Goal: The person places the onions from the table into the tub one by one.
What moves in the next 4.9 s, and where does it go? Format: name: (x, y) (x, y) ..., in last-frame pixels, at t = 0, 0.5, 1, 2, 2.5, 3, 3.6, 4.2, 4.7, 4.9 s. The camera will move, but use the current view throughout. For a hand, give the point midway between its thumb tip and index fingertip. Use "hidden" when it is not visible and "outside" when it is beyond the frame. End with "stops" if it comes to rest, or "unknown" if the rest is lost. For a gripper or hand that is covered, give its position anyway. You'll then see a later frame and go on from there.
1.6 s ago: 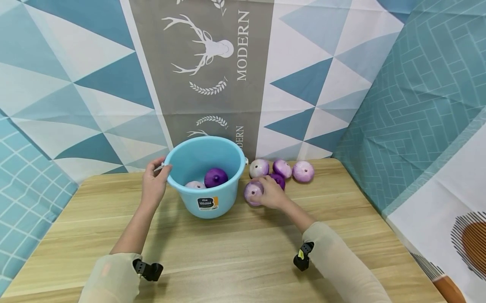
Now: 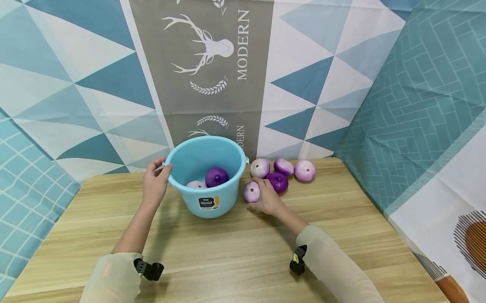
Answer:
pale purple onion: (253, 192) (254, 191) (256, 185) (261, 173) (261, 170) (263, 164) (262, 159) (259, 154) (255, 151) (253, 151)
right hand: (246, 193) (247, 191) (249, 184) (254, 173) (254, 168) (256, 162) (254, 156) (251, 151) (246, 150) (244, 149)

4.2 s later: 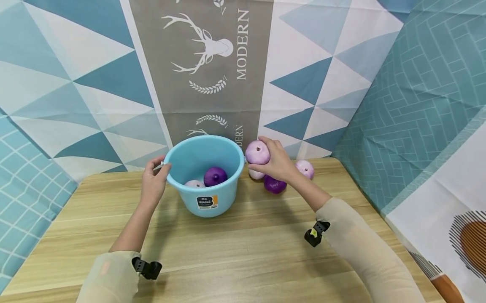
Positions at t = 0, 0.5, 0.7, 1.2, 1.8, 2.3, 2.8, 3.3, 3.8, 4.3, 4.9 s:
pale purple onion: (257, 153) (253, 151) (251, 150) (246, 149) (238, 149) (233, 149) (225, 150) (218, 153) (215, 155) (213, 156) (209, 157)
right hand: (250, 151) (245, 149) (243, 148) (237, 147) (229, 147) (223, 147) (214, 149) (208, 152) (205, 153) (203, 156) (199, 156)

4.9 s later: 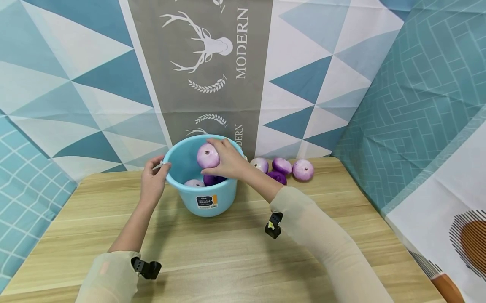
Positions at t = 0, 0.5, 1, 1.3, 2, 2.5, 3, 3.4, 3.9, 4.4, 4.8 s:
pale purple onion: (208, 157) (206, 156) (201, 154) (200, 154) (198, 153) (195, 155) (195, 160) (195, 166) (195, 166) (220, 175) (220, 175)
right hand: (199, 156) (196, 155) (193, 153) (190, 154) (189, 153) (186, 155) (186, 159) (186, 165) (186, 165) (187, 161) (192, 155)

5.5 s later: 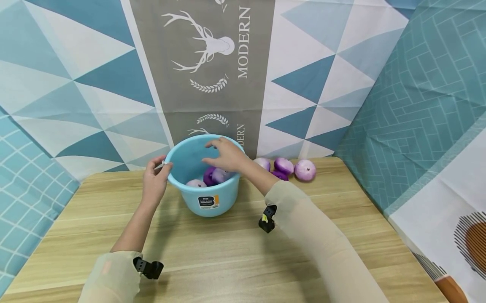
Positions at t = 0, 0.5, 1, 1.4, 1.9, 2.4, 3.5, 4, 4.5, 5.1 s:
right hand: (198, 154) (202, 152) (208, 148) (214, 145) (220, 144) (227, 144) (243, 146) (249, 150) (257, 156) (265, 162)

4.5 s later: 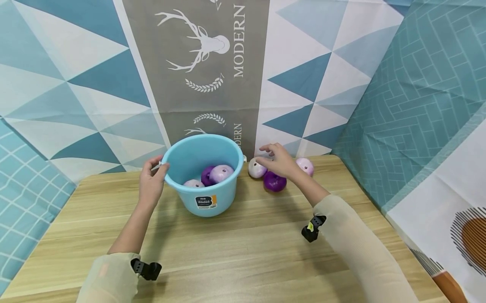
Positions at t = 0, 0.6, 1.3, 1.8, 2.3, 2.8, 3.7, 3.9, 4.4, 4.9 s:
right hand: (254, 155) (263, 161) (269, 167) (272, 171) (272, 174) (270, 175) (267, 178) (266, 177) (267, 178) (272, 175)

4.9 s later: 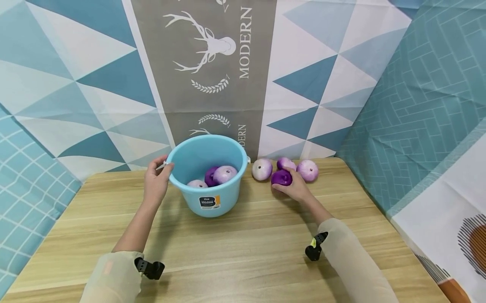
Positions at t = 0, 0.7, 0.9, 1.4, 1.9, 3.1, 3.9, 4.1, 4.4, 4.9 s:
dark purple onion: (282, 179) (286, 176) (286, 176) (287, 176) (287, 173) (286, 167) (285, 161) (285, 160) stops
right hand: (276, 177) (279, 173) (280, 172) (281, 171) (281, 169) (279, 162) (278, 155) (278, 154) (279, 153) (278, 150)

